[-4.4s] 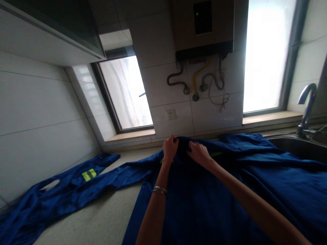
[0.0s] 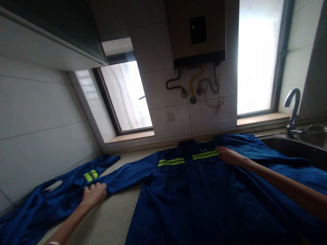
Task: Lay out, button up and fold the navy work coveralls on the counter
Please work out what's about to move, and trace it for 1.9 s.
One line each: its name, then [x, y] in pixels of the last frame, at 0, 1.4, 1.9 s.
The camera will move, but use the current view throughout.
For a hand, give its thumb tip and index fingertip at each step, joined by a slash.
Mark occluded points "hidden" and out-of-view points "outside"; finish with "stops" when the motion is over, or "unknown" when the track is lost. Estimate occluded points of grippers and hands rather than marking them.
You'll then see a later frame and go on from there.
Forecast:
left hand: [104, 191]/[106, 190] [173, 167]/[174, 161] [173, 167]/[173, 161]
right hand: [219, 155]/[215, 149] [197, 143]/[196, 142] [179, 149]/[178, 147]

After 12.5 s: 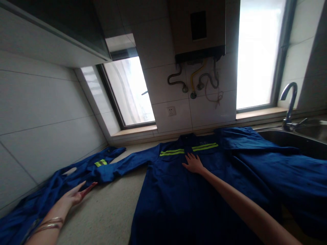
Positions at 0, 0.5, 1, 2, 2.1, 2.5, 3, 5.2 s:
right hand: [183, 163]/[186, 156] [183, 163]/[186, 155] [184, 163]/[186, 156] [200, 161]/[200, 158] [202, 161]/[200, 158] [208, 169]/[200, 162] [204, 167]/[200, 168] [205, 171]/[203, 174]

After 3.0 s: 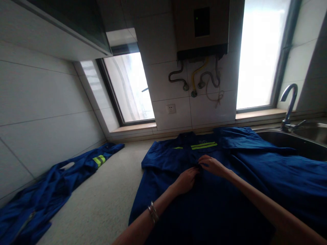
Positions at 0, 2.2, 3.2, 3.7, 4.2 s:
left hand: [193, 179]/[201, 173] [194, 178]/[199, 166] [195, 173]/[200, 166] [195, 171]/[195, 171] [194, 170]/[195, 171]
right hand: [202, 165]/[199, 165] [203, 169]/[201, 171] [205, 174]/[200, 168] [201, 169]/[197, 162] [202, 172]/[194, 165]

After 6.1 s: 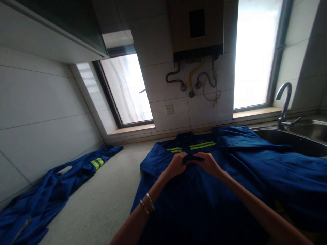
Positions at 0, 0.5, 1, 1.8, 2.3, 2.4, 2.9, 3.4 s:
left hand: [190, 161]/[190, 162] [189, 164]/[192, 165] [187, 168]/[191, 167] [188, 166]/[191, 166] [184, 167]/[191, 167] [184, 168]/[192, 168] [185, 167]/[192, 170] [190, 168]/[193, 169]
right hand: [193, 161]/[192, 159] [193, 163]/[193, 162] [193, 164]/[195, 164] [195, 164]/[194, 162] [194, 167]/[197, 168] [194, 167]/[198, 168] [194, 168]/[196, 169] [195, 169]/[198, 172]

